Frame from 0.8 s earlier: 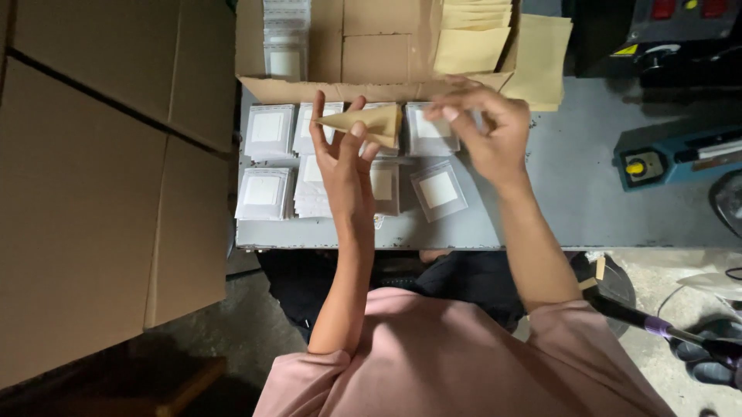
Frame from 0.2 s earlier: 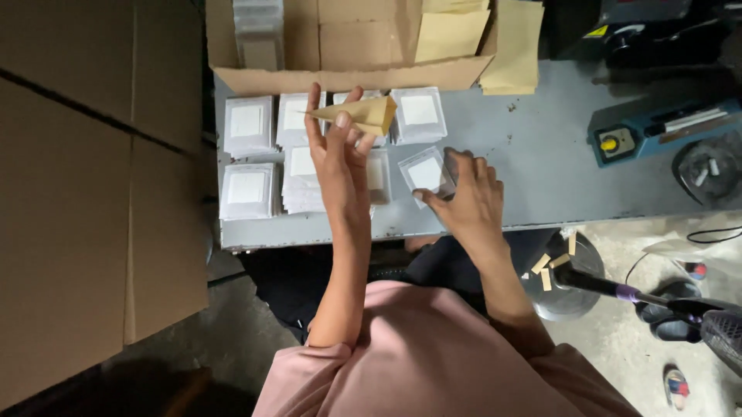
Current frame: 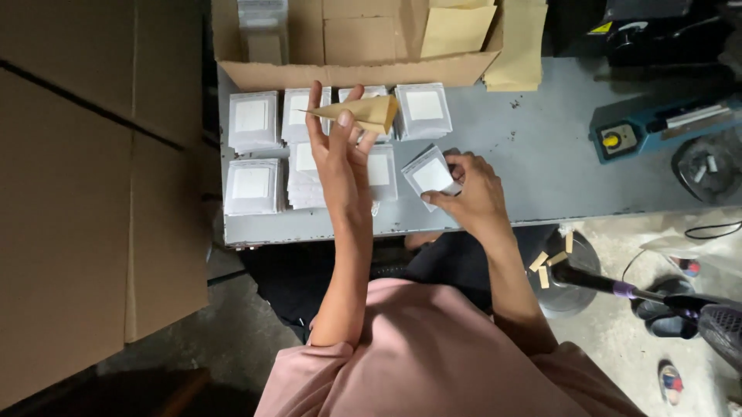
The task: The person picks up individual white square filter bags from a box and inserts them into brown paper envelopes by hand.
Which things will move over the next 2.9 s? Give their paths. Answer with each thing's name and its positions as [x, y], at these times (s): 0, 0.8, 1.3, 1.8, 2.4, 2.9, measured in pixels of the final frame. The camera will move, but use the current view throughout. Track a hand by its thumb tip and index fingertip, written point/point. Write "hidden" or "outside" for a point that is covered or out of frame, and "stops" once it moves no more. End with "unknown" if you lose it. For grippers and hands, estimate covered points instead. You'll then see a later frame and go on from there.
brown paper envelope: [359, 112] [337, 109] [352, 103] [358, 99] [369, 99] [388, 94]
white square filter bag: [431, 175] [421, 108] [405, 97] [394, 90] [390, 91] hidden
left hand: [345, 114]/[318, 84] [313, 108]/[315, 86] [349, 101]/[312, 89] [365, 94]/[333, 93] [379, 88]/[334, 85] [389, 91]/[351, 81]
right hand: [428, 197]/[452, 163] [425, 109]/[440, 92] [404, 95]/[409, 86] [419, 89]/[429, 78] [414, 91]/[425, 50] [425, 87]/[444, 43]

